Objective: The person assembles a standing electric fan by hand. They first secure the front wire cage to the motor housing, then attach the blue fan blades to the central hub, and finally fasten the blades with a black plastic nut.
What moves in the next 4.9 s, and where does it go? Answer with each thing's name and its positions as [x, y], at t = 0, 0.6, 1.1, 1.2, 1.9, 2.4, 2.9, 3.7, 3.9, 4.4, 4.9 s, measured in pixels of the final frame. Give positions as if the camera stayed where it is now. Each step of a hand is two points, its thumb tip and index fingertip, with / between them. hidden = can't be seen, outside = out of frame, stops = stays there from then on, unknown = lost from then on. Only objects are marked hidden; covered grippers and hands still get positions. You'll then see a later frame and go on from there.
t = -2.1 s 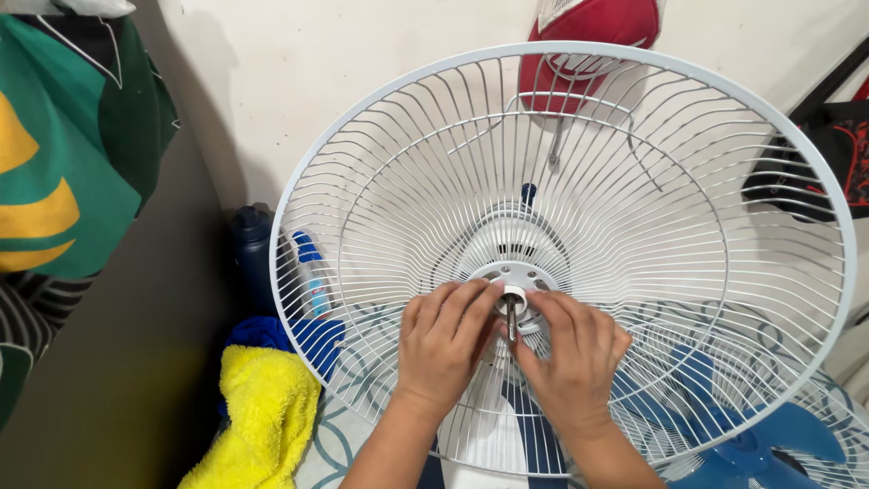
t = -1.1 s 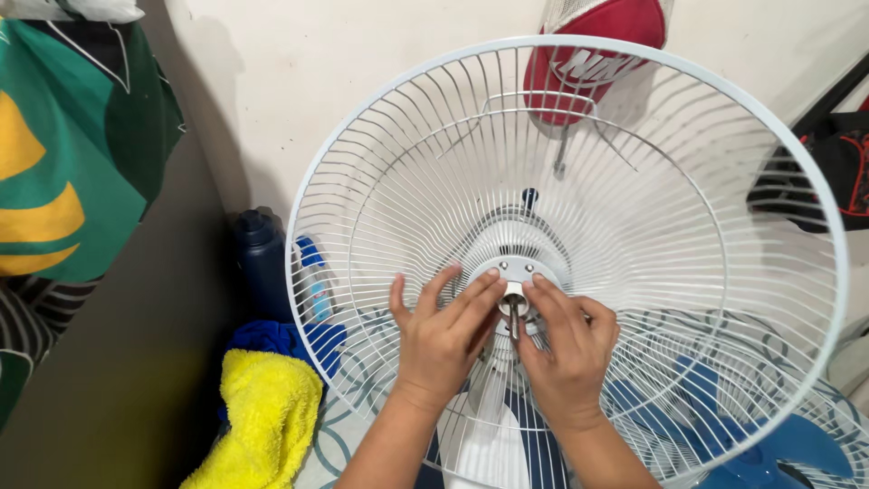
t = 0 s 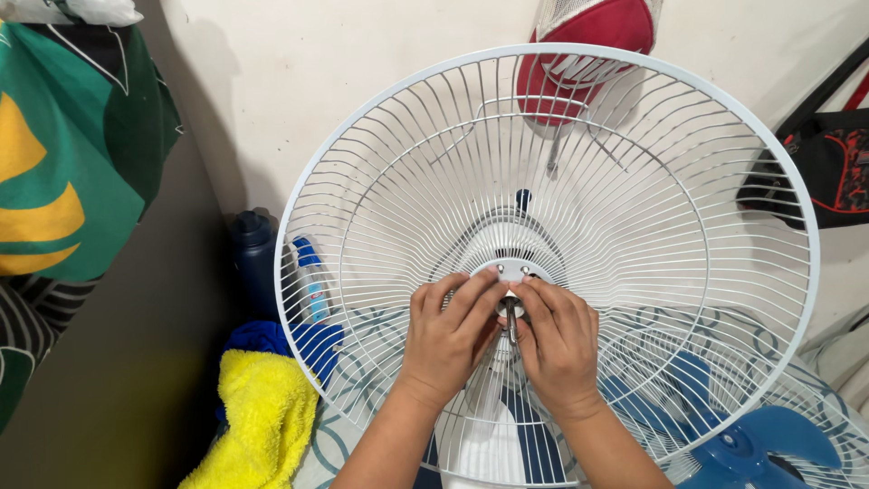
white wire fan cage: [532, 270] [530, 273] [538, 270] [532, 276] [465, 285] stops
left hand: [501, 318]/[502, 283] [501, 333]/[501, 285] [521, 384]/[510, 334] [538, 405]/[545, 380] [515, 388]/[522, 342] [630, 479]/[665, 450] outside/[711, 470] outside/[716, 475] outside/[711, 483] outside outside
right hand: [519, 319]/[519, 286] [518, 321]/[518, 285] [540, 369]/[547, 334] [557, 386]/[562, 350] [538, 416]/[536, 374] [646, 484]/[644, 458] outside/[724, 484] outside outside outside outside

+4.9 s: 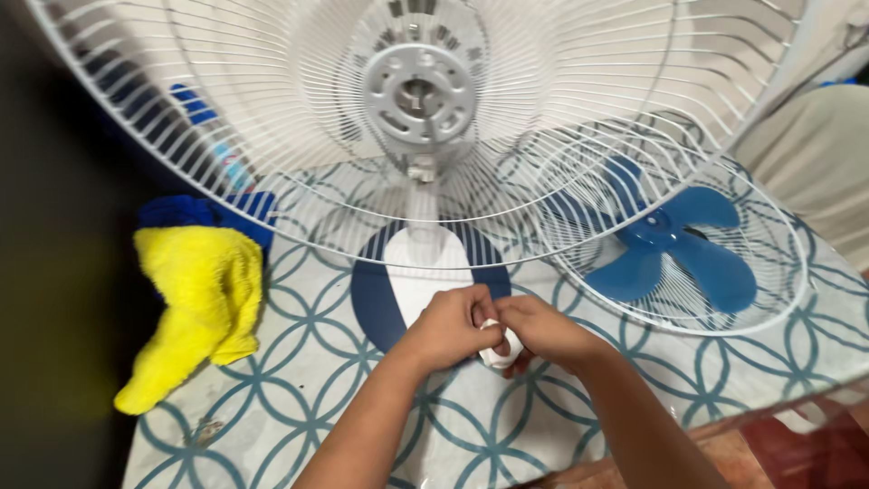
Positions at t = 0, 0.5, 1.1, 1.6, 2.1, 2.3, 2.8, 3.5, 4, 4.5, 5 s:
white wire fan cage: [421, 88] [421, 88] [438, 81] [413, 79] [416, 61] [412, 68] [415, 76] [421, 69] [426, 68] [430, 78] [432, 103]
white plastic ring nut: [500, 345] [417, 250] [430, 150] [436, 139] [446, 120] [446, 122] [445, 140] [439, 149] stops
left hand: [497, 340]/[485, 329] [432, 228]/[427, 217] [240, 75]/[206, 9] [127, 8]/[130, 6] outside outside outside outside outside outside [354, 116]/[338, 59]
right hand: [500, 314]/[487, 335] [418, 282]/[399, 212] [421, 157]/[444, 108] [436, 146]/[441, 111] [441, 131]/[443, 90] [442, 137]/[440, 94] [443, 154]/[444, 108] [421, 182]/[458, 102] [419, 175]/[456, 107] [435, 166]/[456, 115] [437, 170]/[452, 116]

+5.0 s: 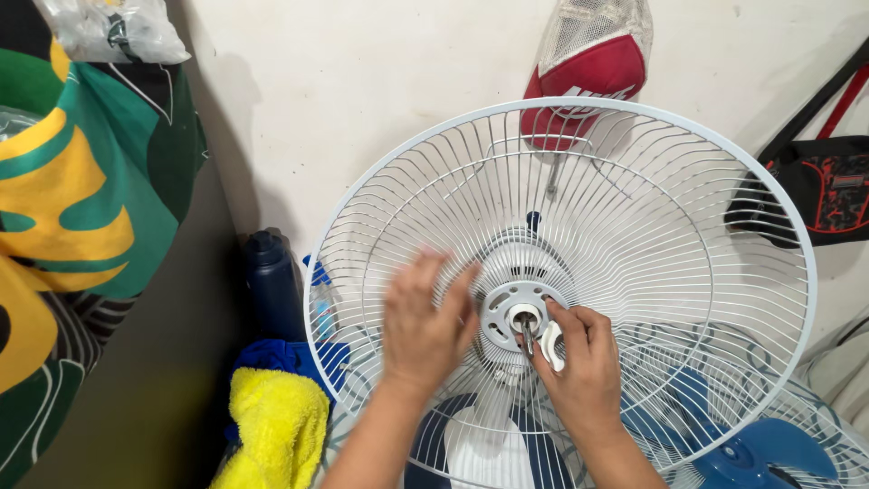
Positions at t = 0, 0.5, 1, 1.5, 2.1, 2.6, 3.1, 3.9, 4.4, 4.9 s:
white plastic ring nut: [554, 345] [552, 342] [556, 342] [558, 339] [576, 335] [581, 332] [565, 351] [529, 341] [529, 316] [529, 314]
left hand: [476, 302]/[477, 266] [520, 350]/[516, 304] [493, 333]/[493, 299] [507, 295]/[496, 284] [513, 300]/[518, 272] [515, 337]/[524, 295] [522, 328]/[527, 300] [522, 324]/[525, 296] [514, 341]/[519, 299] [517, 337]/[512, 300]
right hand: [532, 345]/[554, 304] [531, 350]/[552, 303] [530, 339]/[554, 306] [534, 336]/[558, 303] [536, 333]/[578, 304] [538, 336]/[549, 303] [548, 371]/[578, 317] [509, 365]/[540, 317] [517, 340]/[534, 295] [521, 339]/[534, 291]

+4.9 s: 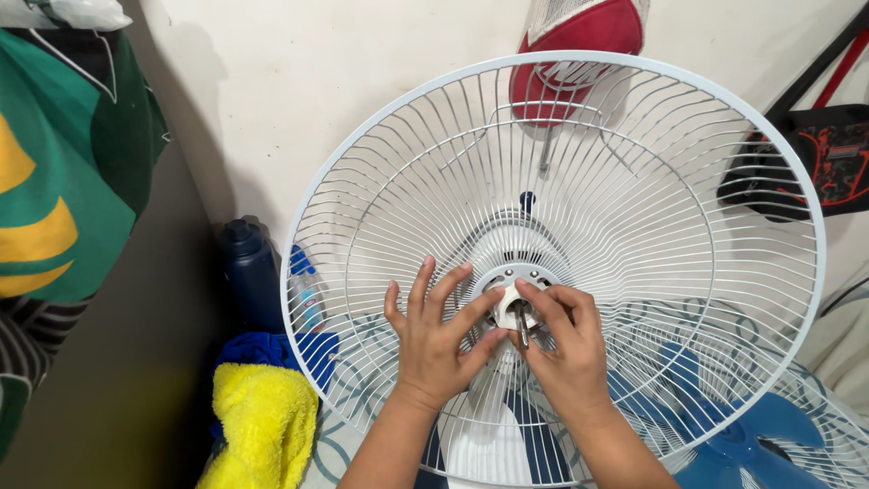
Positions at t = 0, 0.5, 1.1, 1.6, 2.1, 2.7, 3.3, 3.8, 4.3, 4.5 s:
right hand: [509, 334]/[521, 285] [510, 338]/[529, 289] [509, 337]/[530, 287] [509, 334]/[532, 287] [505, 335]/[539, 290] [509, 338]/[539, 294] [531, 337]/[550, 315] [530, 341]/[546, 279] [536, 337]/[546, 308] [542, 330]/[548, 314]

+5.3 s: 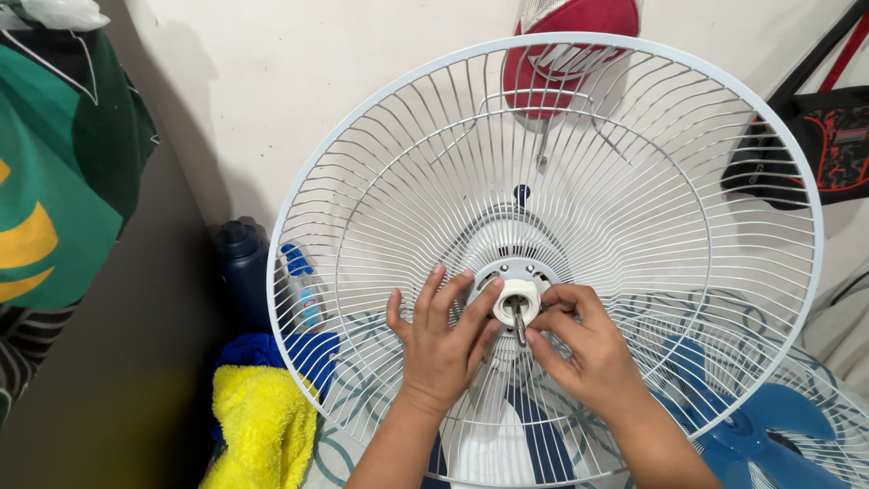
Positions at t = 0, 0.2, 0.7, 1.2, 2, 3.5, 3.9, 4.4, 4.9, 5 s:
white plastic ring nut: [517, 302] [514, 302] [511, 307] [511, 303] [513, 301] [513, 299] [511, 296] [514, 290] [512, 281] [513, 280]
left hand: [503, 324]/[498, 285] [481, 311]/[499, 280] [494, 326]/[493, 291] [501, 320]/[496, 281] [485, 322]/[501, 299] [500, 322]/[496, 286] [499, 321]/[501, 288] [508, 320]/[495, 276] [499, 319]/[499, 274] [500, 319]/[500, 273]
right hand: [527, 338]/[533, 326] [523, 332]/[543, 316] [525, 333]/[541, 311] [522, 329]/[541, 283] [526, 329]/[539, 279] [523, 332]/[538, 309] [515, 327]/[532, 285] [535, 313]/[530, 269] [518, 316]/[536, 278] [518, 316]/[535, 267]

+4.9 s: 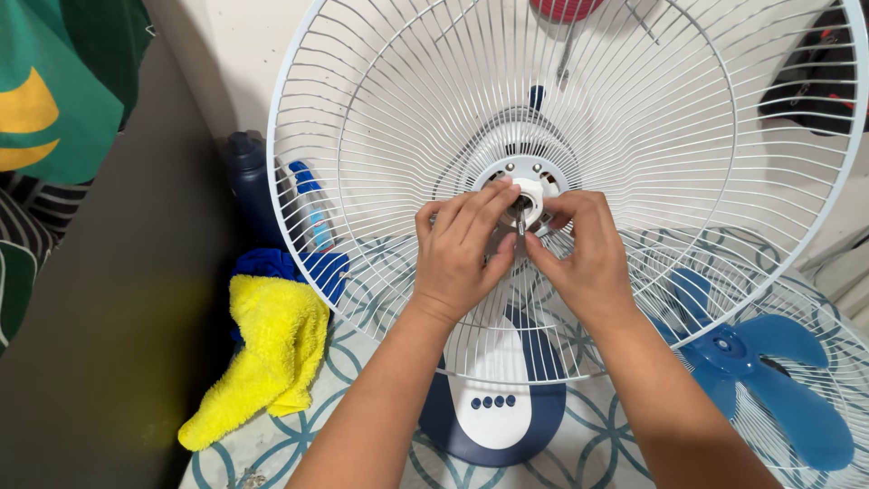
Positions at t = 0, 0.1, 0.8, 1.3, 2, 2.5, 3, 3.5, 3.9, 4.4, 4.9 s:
left hand: [507, 240]/[511, 190] [508, 241]/[512, 188] [496, 226]/[500, 191] [499, 225]/[497, 193] [512, 240]/[496, 191] [498, 219]/[491, 197] [508, 244]/[497, 197] [507, 241]/[491, 193] [500, 233]/[498, 204] [500, 226]/[498, 200] [508, 239]/[496, 193]
right hand: [527, 239]/[550, 198] [527, 240]/[549, 186] [538, 229]/[545, 205] [528, 237]/[551, 204] [532, 235]/[554, 213] [528, 237]/[543, 189] [532, 240]/[536, 182] [523, 236]/[553, 207] [525, 241]/[524, 178] [533, 243]/[531, 185] [532, 242]/[531, 175]

